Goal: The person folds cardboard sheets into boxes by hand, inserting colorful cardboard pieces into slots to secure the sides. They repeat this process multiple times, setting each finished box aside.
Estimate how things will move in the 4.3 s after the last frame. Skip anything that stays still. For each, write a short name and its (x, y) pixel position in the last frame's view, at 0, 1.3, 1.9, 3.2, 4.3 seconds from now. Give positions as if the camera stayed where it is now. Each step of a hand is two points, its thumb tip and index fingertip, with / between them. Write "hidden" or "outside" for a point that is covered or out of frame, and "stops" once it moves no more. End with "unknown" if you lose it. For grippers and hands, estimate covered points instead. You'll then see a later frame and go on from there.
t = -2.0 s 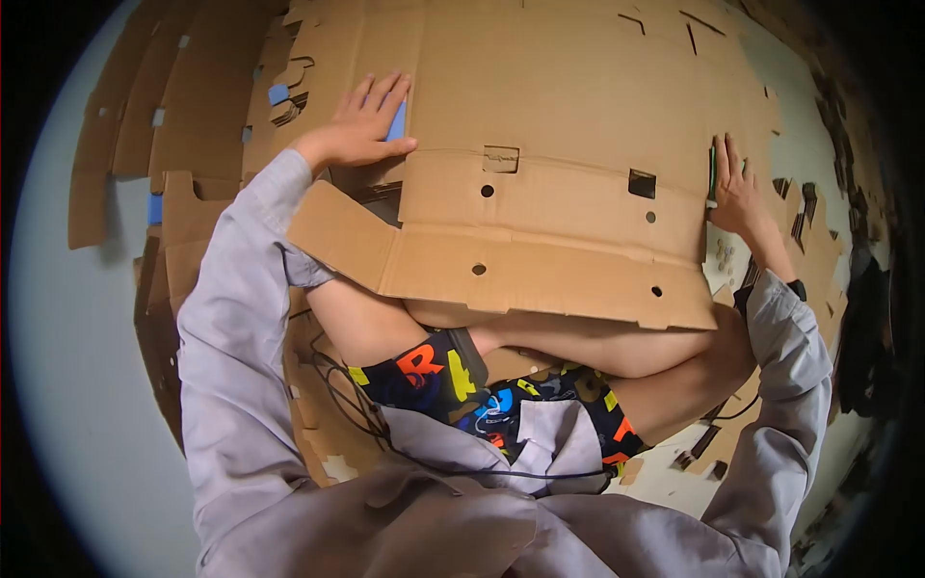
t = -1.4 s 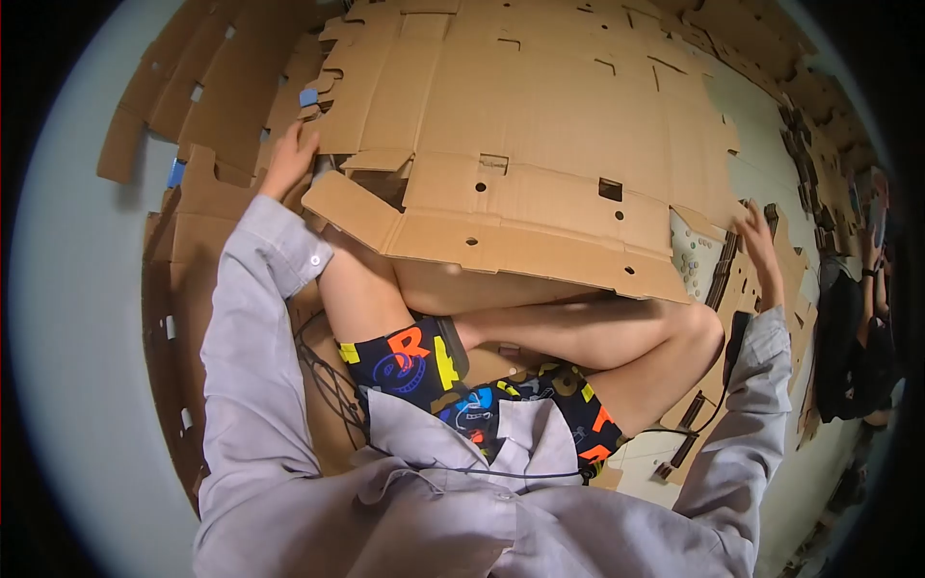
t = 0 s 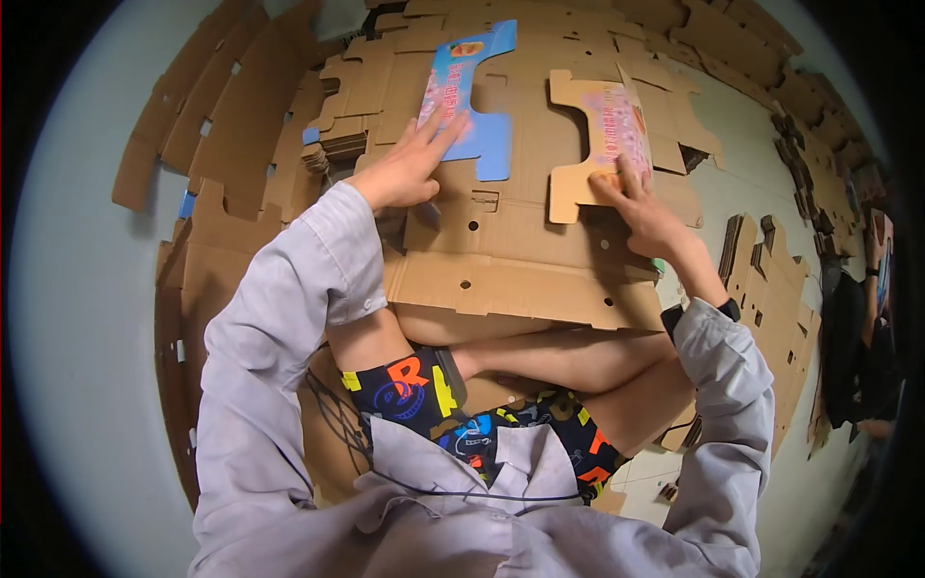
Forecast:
die-cut cardboard box sheet with colorful printed flaps: (532, 133) (535, 130) (546, 214) (539, 199) (539, 199)
left hand: (421, 181)/(459, 115) (400, 164)/(406, 132) (331, 244)/(379, 194) (423, 135)/(432, 140) (380, 155)/(370, 118)
right hand: (643, 229)/(597, 176) (674, 203)/(669, 145) (744, 209)/(711, 200) (666, 194)/(658, 192) (668, 197)/(663, 194)

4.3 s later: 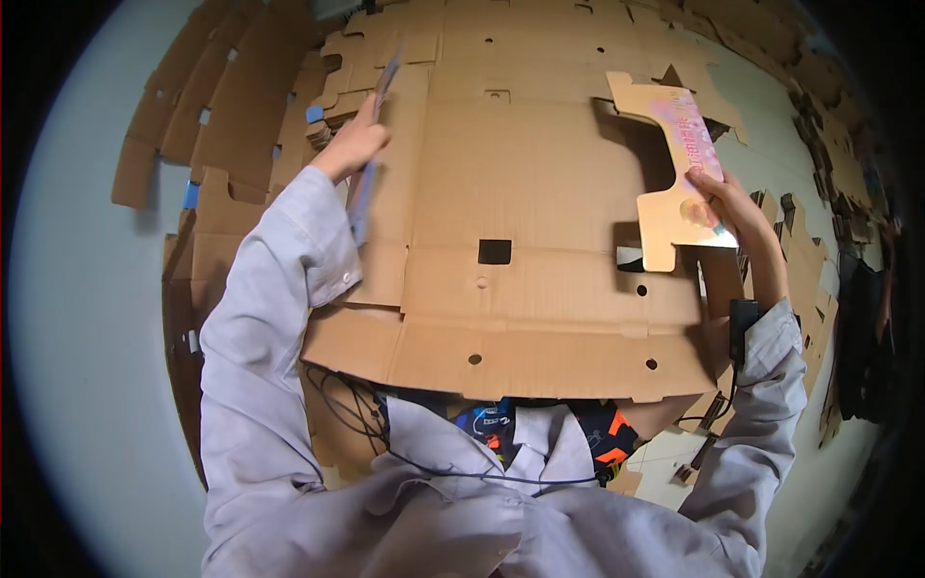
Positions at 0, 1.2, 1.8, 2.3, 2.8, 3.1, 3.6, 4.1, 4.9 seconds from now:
die-cut cardboard box sheet with colorful printed flaps: (558, 171) (571, 157) hidden (590, 46) (543, 241) (539, 241) (538, 242) (557, 254) (570, 249)
right hand: (692, 171)/(687, 168) (752, 193)/(746, 177) unknown

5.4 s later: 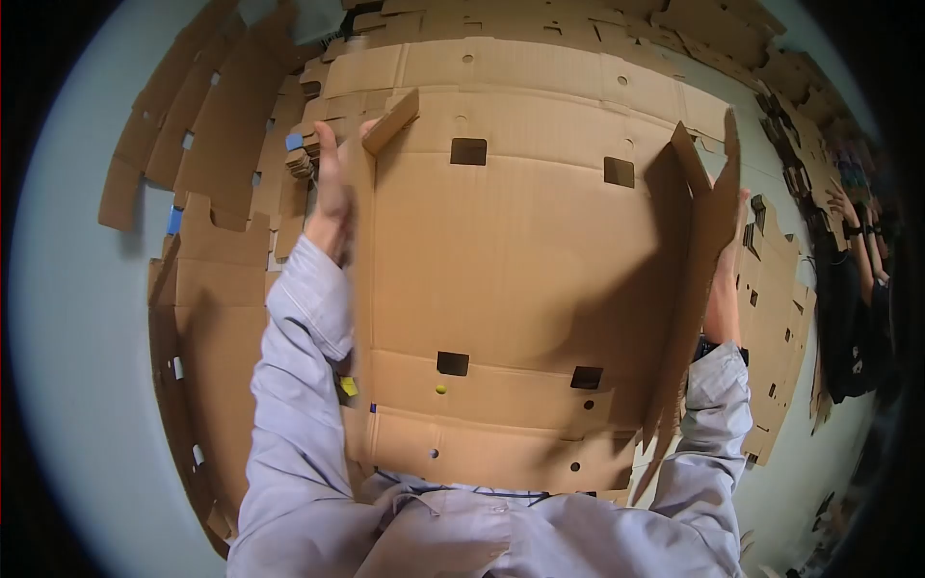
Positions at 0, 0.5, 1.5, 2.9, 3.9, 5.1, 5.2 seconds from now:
die-cut cardboard box sheet with colorful printed flaps: (532, 263) (519, 304) (517, 314) (517, 326) (518, 315) (523, 302) (522, 299)
left hand: (314, 126)/(388, 117) (384, 185)/(415, 164) (310, 167)/(364, 207) (390, 168)/(399, 218) (367, 468)/(346, 402) (350, 349)/(356, 358) (349, 350)/(355, 356)
right hand: (743, 189)/(693, 166) (659, 222)/(654, 188) (702, 209)/(672, 234) (670, 214)/(642, 235) (627, 478)/(662, 437) (665, 380)/(686, 368) (669, 380)/(687, 369)

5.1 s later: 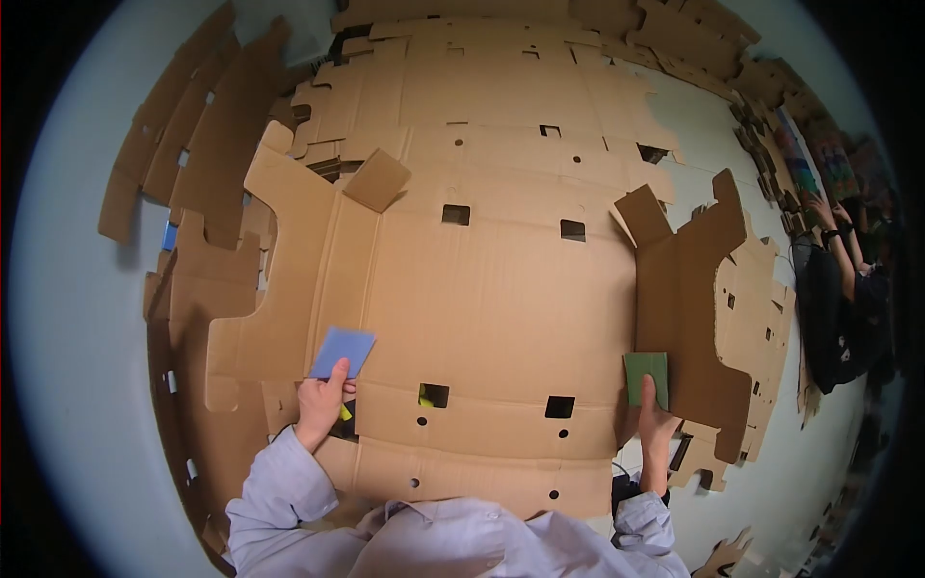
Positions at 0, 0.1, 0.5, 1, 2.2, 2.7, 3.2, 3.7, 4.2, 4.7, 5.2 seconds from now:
die-cut cardboard box sheet with colorful printed flaps: (506, 311) (505, 308) (569, 199) (485, 63) (531, 72) (536, 74) (547, 22) (543, 106) (516, 119) (495, 116) (488, 121)
left hand: (344, 360)/(349, 369) (343, 361)/(348, 368) (303, 327)/(309, 313) (285, 240)/(324, 216) (427, 134)/(453, 115) (435, 136)/(459, 116) (425, 37)/(432, 32) (423, 246)/(435, 229) (461, 200)/(446, 189) (467, 180)/(449, 175) (439, 210)/(408, 178)
right hand: (646, 379)/(665, 366) (649, 379)/(666, 367) (778, 330)/(770, 321) (493, 336)/(496, 322) (500, 200)/(528, 169) (499, 198)/(527, 168) (497, 201)/(526, 170) (506, 263)/(521, 241) (604, 212)/(632, 193) (553, 207)/(587, 182) (555, 204)/(591, 180)

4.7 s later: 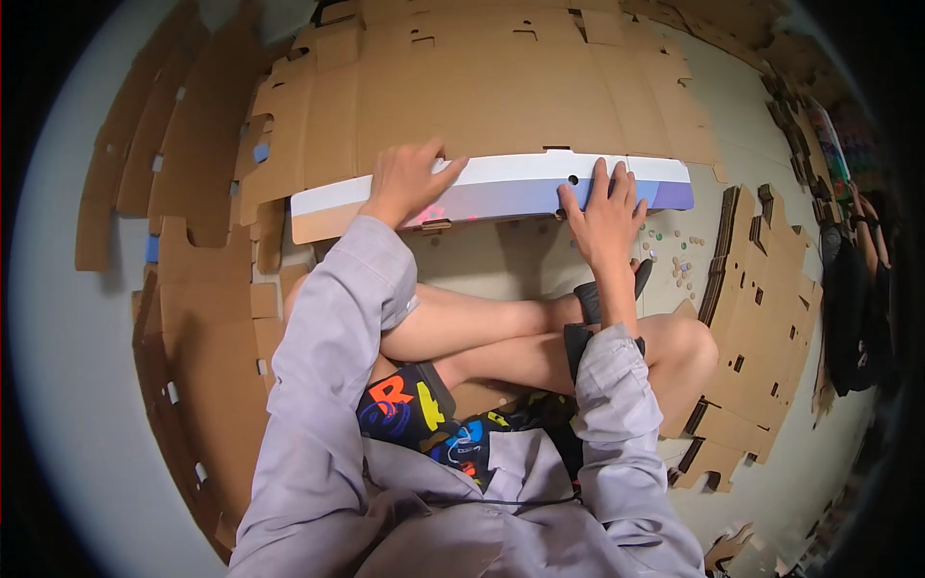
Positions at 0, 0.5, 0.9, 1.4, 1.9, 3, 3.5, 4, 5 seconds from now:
die-cut cardboard box sheet with colorful printed flaps: (484, 87) (471, 95) (484, 88) (489, 103) (484, 94) (494, 90) (502, 106) (506, 97) (506, 93)
left hand: (459, 162)/(439, 155) (426, 199)/(388, 165) (426, 181)/(390, 145) (342, 196)/(289, 187) (349, 204)/(321, 201) (385, 206)/(380, 204) (331, 215)/(341, 193) (334, 211)/(350, 174) (352, 132)/(348, 117)
right hand: (565, 192)/(607, 162) (568, 190)/(612, 160) (564, 202)/(604, 170) (650, 223)/(688, 210) (638, 232)/(665, 219) (619, 227)/(627, 216) (674, 216)/(676, 185) (663, 147)/(676, 142) (656, 149)/(662, 131)

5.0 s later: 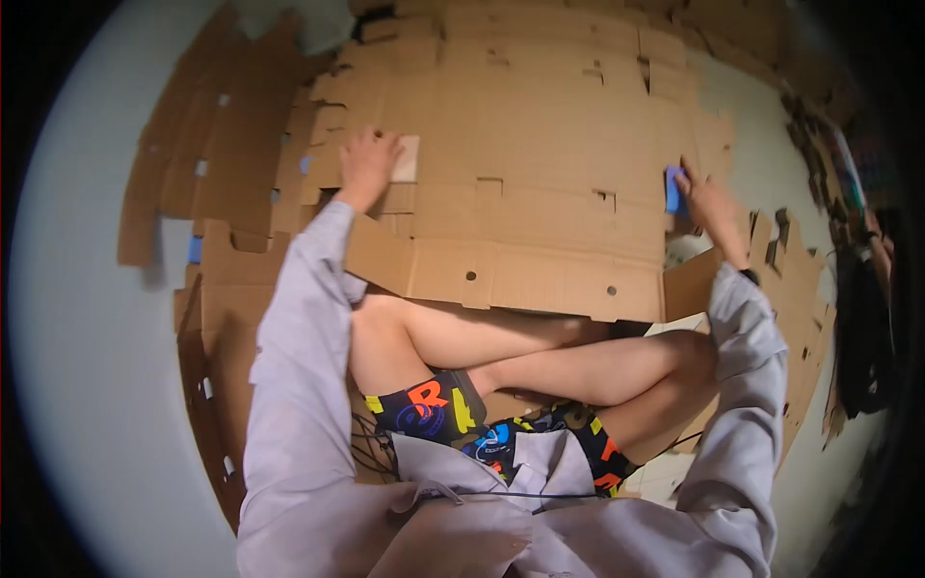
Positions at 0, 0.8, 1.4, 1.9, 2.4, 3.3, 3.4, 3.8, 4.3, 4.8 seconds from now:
die-cut cardboard box sheet with colorful printed flaps: (546, 127) (546, 133) (525, 145) (516, 71) (521, 176) (504, 111) (499, 111) (504, 147) (514, 157) (515, 197)
left hand: (399, 151)/(395, 136) (472, 302)/(480, 270) (491, 215)/(484, 210) (470, 125)/(452, 121) (450, 283)/(460, 236) (451, 214)/(453, 164) (448, 210)/(450, 157) (457, 240)/(457, 203) (506, 300)/(511, 294) (471, 318)/(475, 314)
right hand: (678, 178)/(685, 160) (604, 308)/(592, 273) (647, 201)/(638, 177) (570, 181)/(580, 134) (629, 224)/(638, 197) (551, 210)/(560, 170) (548, 211)/(567, 173) (572, 236)/(579, 204) (515, 325)/(524, 271) (485, 264)/(502, 268)

